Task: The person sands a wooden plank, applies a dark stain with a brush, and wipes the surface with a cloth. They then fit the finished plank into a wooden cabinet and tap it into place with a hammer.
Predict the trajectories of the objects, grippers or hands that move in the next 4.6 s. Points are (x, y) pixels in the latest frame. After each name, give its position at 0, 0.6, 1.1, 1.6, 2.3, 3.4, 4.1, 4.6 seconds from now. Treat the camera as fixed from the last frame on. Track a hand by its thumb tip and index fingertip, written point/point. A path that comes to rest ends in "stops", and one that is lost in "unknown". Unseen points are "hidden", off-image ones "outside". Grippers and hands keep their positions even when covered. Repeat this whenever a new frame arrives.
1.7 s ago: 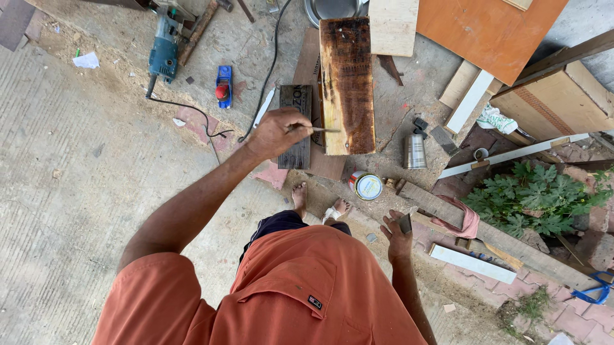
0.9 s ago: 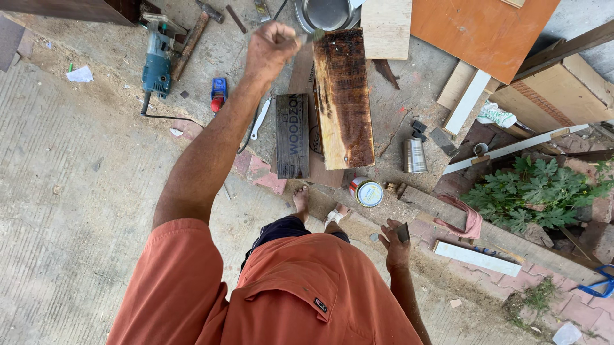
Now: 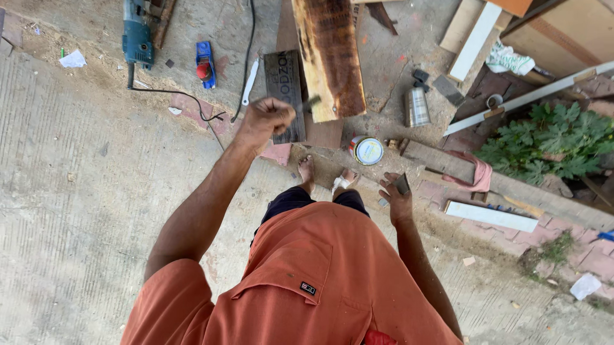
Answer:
small narrow glue spreader brush: (305, 105) (366, 151) hidden hidden hidden hidden (369, 149) (369, 149)
small square laminate card, white on one side: (402, 185) (409, 184) (381, 152) (356, 141) (302, 93) (324, 101) (336, 122) (348, 126)
left hand: (291, 111)/(288, 114) (361, 156)/(356, 148) (368, 188)/(363, 165) (349, 160)/(347, 151) (299, 107)/(297, 106) (314, 100)/(327, 94) (322, 119)/(328, 116) (336, 122)/(332, 125)
right hand: (387, 180)/(389, 171) (395, 186)/(397, 171) (364, 161)/(380, 121) (343, 152)/(373, 103) (339, 161)/(376, 114) (328, 146)/(334, 120) (341, 174)/(345, 149) (342, 184)/(350, 165)

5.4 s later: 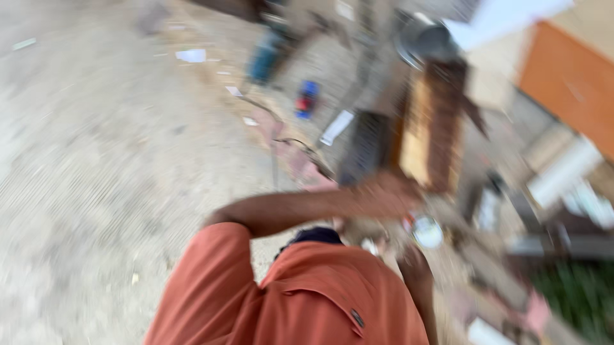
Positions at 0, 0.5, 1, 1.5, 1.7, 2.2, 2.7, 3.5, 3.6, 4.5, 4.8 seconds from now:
small square laminate card, white on one side: (378, 205) (359, 206) (382, 206) (382, 206) (382, 206) (382, 206) (382, 206) (382, 206) (382, 206) hidden hidden
left hand: (408, 199)/(407, 196) (361, 199)/(361, 199) (374, 213)/(372, 214) (244, 196)/(238, 180) (196, 196)/(196, 189) (155, 170)/(156, 167) (139, 5)/(144, 7) outside outside outside outside
right hand: (398, 258)/(409, 244) (403, 277)/(412, 262) (407, 286)/(416, 270) (319, 225)/(328, 207) (251, 200)/(256, 183) (218, 151)/(224, 137) (190, 45)/(198, 33) (166, 7)/outside outside outside outside

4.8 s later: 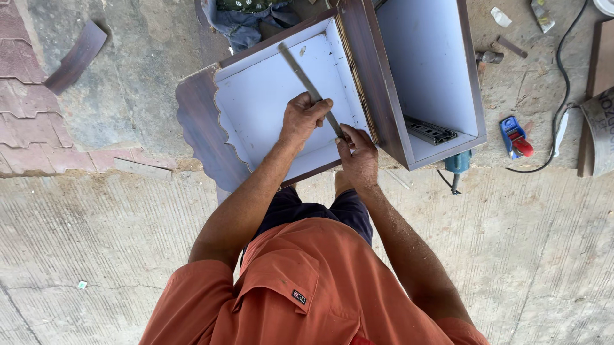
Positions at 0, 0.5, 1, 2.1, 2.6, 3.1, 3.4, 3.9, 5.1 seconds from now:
long thin dark laminate edge strip: (316, 97) (337, 99) (353, 95) (359, 92) (359, 93) (363, 101) (365, 111) (368, 131) (362, 94)
left hand: (330, 103)/(324, 111) (332, 67)/(333, 71) (340, 48)/(340, 60) (341, 32)/(339, 51) (345, 34)/(340, 40) (344, 53)/(333, 67) (364, 135)/(352, 136) (365, 144)/(357, 145) (354, 97)/(345, 98)
right hand: (338, 140)/(341, 125) (346, 143)/(342, 133) (365, 140)/(359, 134) (373, 142)/(360, 135) (378, 140)/(359, 137) (371, 140)/(360, 137) (359, 154)/(354, 151) (365, 162)/(363, 161) (371, 147)/(376, 143)

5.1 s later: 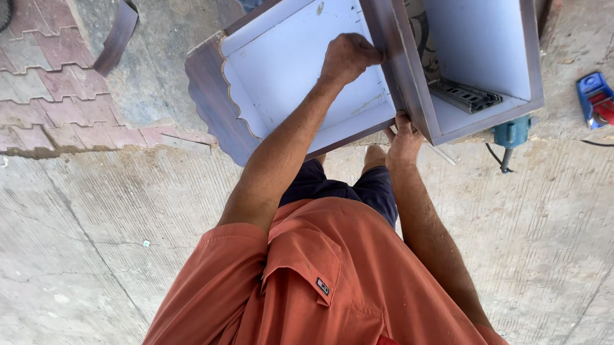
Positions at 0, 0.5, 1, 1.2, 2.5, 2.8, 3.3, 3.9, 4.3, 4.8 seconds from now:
hammer with wooden handle: (562, 7) (562, 7) (562, 7) (562, 7) (562, 7) (562, 7) (562, 7) (537, 20) (593, 5) (470, 141)
left hand: (380, 55)/(370, 57) outside/(355, 1) outside outside outside outside (329, 59)/(321, 33) (358, 182)/(360, 177) (391, 178)/(393, 169) (437, 169)/(431, 139)
right hand: (400, 113)/(408, 109) (404, 117)/(415, 111) (408, 110)/(420, 104) (406, 104)/(421, 95) (397, 97)/(403, 96) (395, 92)/(405, 89) (426, 111)/(431, 95) (516, 36)/(543, 12) (569, 36)/(577, 11) (455, 166)/(464, 130)

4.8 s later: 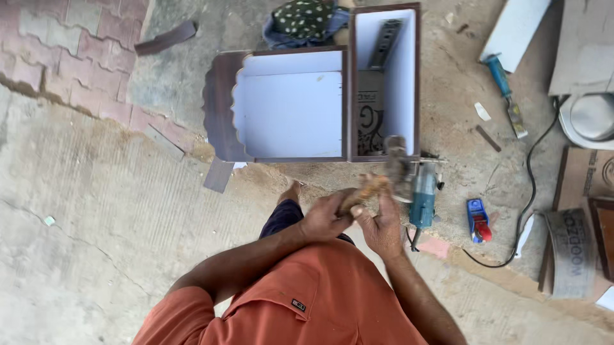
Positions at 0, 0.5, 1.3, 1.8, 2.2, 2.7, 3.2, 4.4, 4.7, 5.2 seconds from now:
hammer with wooden handle: (372, 187) (291, 99) (314, 80) (317, 75) (318, 73) (316, 74) (315, 86) (315, 122) (315, 135) (317, 157)
left hand: (351, 214)/(354, 189) (287, 133)/(282, 119) (312, 92)/(311, 82) (313, 89)/(312, 77) (314, 87)/(312, 74) (313, 87)/(312, 75) (309, 96)/(310, 85) (308, 132)/(311, 123) (308, 145)/(312, 135) (309, 163)/(312, 153)
right hand: (359, 203)/(371, 179) (357, 148)/(379, 112) (347, 153)/(368, 135) (346, 152)/(368, 137) (346, 153)/(368, 138) (345, 151)/(365, 137) (347, 152)/(368, 137) (346, 151)/(369, 138) (347, 146)/(373, 135) (346, 142)/(373, 132)

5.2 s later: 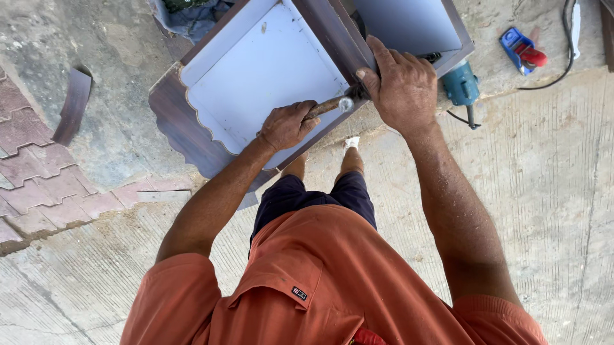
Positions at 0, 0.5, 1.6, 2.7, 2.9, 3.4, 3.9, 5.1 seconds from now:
hammer with wooden handle: (324, 107) (328, 114) (329, 109) (279, 41) (276, 40) (265, 9) (281, 29) (336, 102)
left hand: (318, 118)/(311, 105) (321, 123)/(315, 112) (318, 121)/(315, 111) (272, 53)/(268, 49) (269, 51)/(267, 47) (261, 31)/(258, 29) (272, 45)/(268, 43) (327, 112)/(321, 105)
right hand: (357, 71)/(377, 37) (355, 72)/(375, 39) (355, 70)/(372, 41) (363, 66)/(378, 39) (361, 66)/(377, 38) (363, 65)/(379, 38) (364, 64)/(380, 37) (369, 60)/(386, 32)

